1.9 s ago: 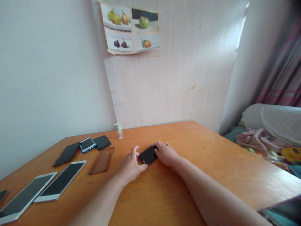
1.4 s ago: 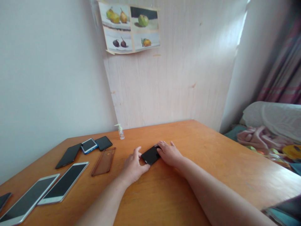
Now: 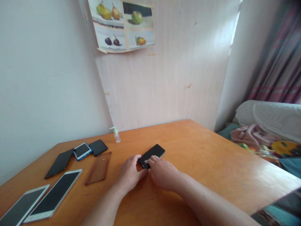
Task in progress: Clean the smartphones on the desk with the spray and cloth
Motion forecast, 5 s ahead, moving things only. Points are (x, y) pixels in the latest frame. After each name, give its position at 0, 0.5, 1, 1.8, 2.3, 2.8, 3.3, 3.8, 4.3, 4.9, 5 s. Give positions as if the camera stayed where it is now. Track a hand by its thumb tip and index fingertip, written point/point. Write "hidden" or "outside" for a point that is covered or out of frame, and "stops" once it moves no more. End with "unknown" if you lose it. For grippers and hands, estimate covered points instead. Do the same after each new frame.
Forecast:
black smartphone with white label on back: (151, 156) (151, 156) (150, 156) (151, 155) (149, 155) (150, 156) (160, 164) (160, 164) (157, 168) (153, 172) (153, 172)
small grey cleaning cloth: (148, 161) (153, 155) (155, 151) (157, 148) (159, 147) (168, 143) (169, 142) (166, 145) (153, 156) (146, 163) (147, 161)
right hand: (151, 170)/(148, 165) (156, 163)/(153, 158) (157, 156)/(154, 154) (148, 166)/(142, 165) (164, 151)/(160, 150) (167, 141)/(167, 141) (169, 140)/(169, 139) (165, 142)/(166, 141) (156, 153)/(155, 147) (147, 160)/(147, 161) (149, 159)/(149, 157)

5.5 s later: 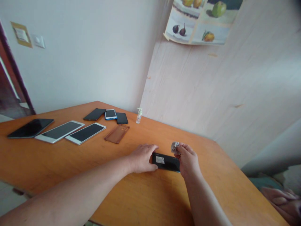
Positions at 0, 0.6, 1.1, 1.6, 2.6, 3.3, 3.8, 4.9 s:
black smartphone with white label on back: (166, 162) (160, 156) (159, 153) (158, 155) (160, 155) (162, 153) (160, 150) (160, 150)
small grey cleaning cloth: (175, 148) (168, 154) hidden hidden hidden hidden hidden (157, 157)
left hand: (156, 168)/(159, 151) (153, 162)/(153, 148) (153, 161)/(153, 146) (152, 162)/(153, 145) (153, 163)/(154, 146) (154, 158)/(153, 150) stops
right hand: (177, 146)/(177, 146) (174, 153)/(170, 152) (157, 158)/(157, 152) (162, 154)/(161, 149) (167, 156)/(168, 151) (154, 162)/(153, 153) (155, 162)/(155, 153) (160, 162)/(158, 153)

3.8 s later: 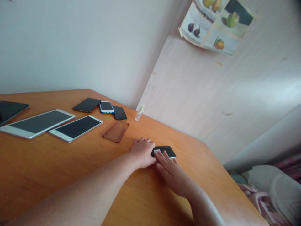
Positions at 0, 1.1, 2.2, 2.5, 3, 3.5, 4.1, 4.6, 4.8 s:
small grey cleaning cloth: hidden (160, 159) (167, 153) (156, 153) hidden hidden (157, 153) (156, 154) (171, 155)
left hand: (157, 158)/(154, 150) (157, 158)/(154, 150) (156, 159)/(156, 148) (157, 158)/(156, 148) (157, 159)/(157, 145) (157, 158)/(156, 141) (158, 160)/(156, 142) (158, 159)/(157, 147) (157, 161)/(156, 151)
right hand: (160, 164)/(157, 154) (165, 165)/(161, 154) (172, 163)/(165, 150) (161, 159)/(157, 151) (159, 157)/(155, 151) (158, 154)/(155, 148) (161, 159)/(158, 152) (161, 163)/(156, 154) (171, 160)/(168, 153)

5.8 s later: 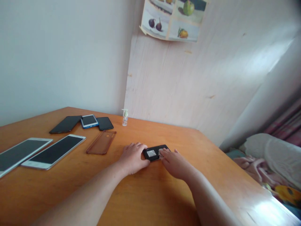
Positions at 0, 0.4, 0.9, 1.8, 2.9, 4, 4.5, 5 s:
small grey cleaning cloth: (161, 153) (148, 153) (155, 151) (165, 148) (165, 153) hidden (157, 152) (157, 152)
left hand: (148, 161)/(148, 151) (147, 160)/(147, 147) (146, 159)/(145, 144) (147, 160)/(145, 144) (147, 161)/(146, 147) (148, 161)/(146, 148) (149, 162)/(145, 153) (137, 148)/(128, 143)
right hand: (162, 157)/(158, 154) (152, 159)/(146, 154) (148, 155)/(144, 149) (161, 153)/(160, 148) (161, 158)/(163, 158) (156, 156)/(152, 151) (159, 155)/(156, 149) (157, 157)/(155, 149)

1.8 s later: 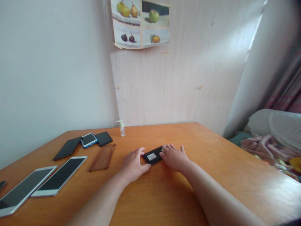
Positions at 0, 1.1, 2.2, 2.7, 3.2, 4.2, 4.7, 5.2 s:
small grey cleaning cloth: (164, 149) (165, 153) hidden (157, 155) (157, 154) (159, 153) (160, 151) (159, 145)
translucent brown phone case: (103, 158) (103, 158) (103, 158) (103, 158) (102, 159) (115, 153) stops
left hand: (148, 165)/(144, 150) (149, 166)/(146, 152) (150, 165)/(146, 153) (150, 167)/(145, 158) (136, 155)/(128, 152) (154, 166)/(144, 160) (151, 170)/(141, 161) (148, 166)/(144, 155)
right hand: (160, 154)/(160, 150) (161, 159)/(164, 159) (156, 159)/(152, 155) (159, 157)/(157, 152) (158, 160)/(156, 152) (159, 157)/(157, 154) (160, 156)/(158, 152) (161, 146)/(160, 143)

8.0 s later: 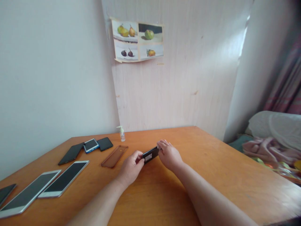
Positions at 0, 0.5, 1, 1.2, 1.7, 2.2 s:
small grey cleaning cloth: (159, 146) (159, 147) (162, 146) (147, 156) (151, 152) (154, 152)
right hand: (161, 152)/(155, 150) (161, 152)/(155, 149) (163, 152)/(158, 146) (153, 162)/(146, 152) (155, 161)/(149, 148) (156, 158)/(151, 149)

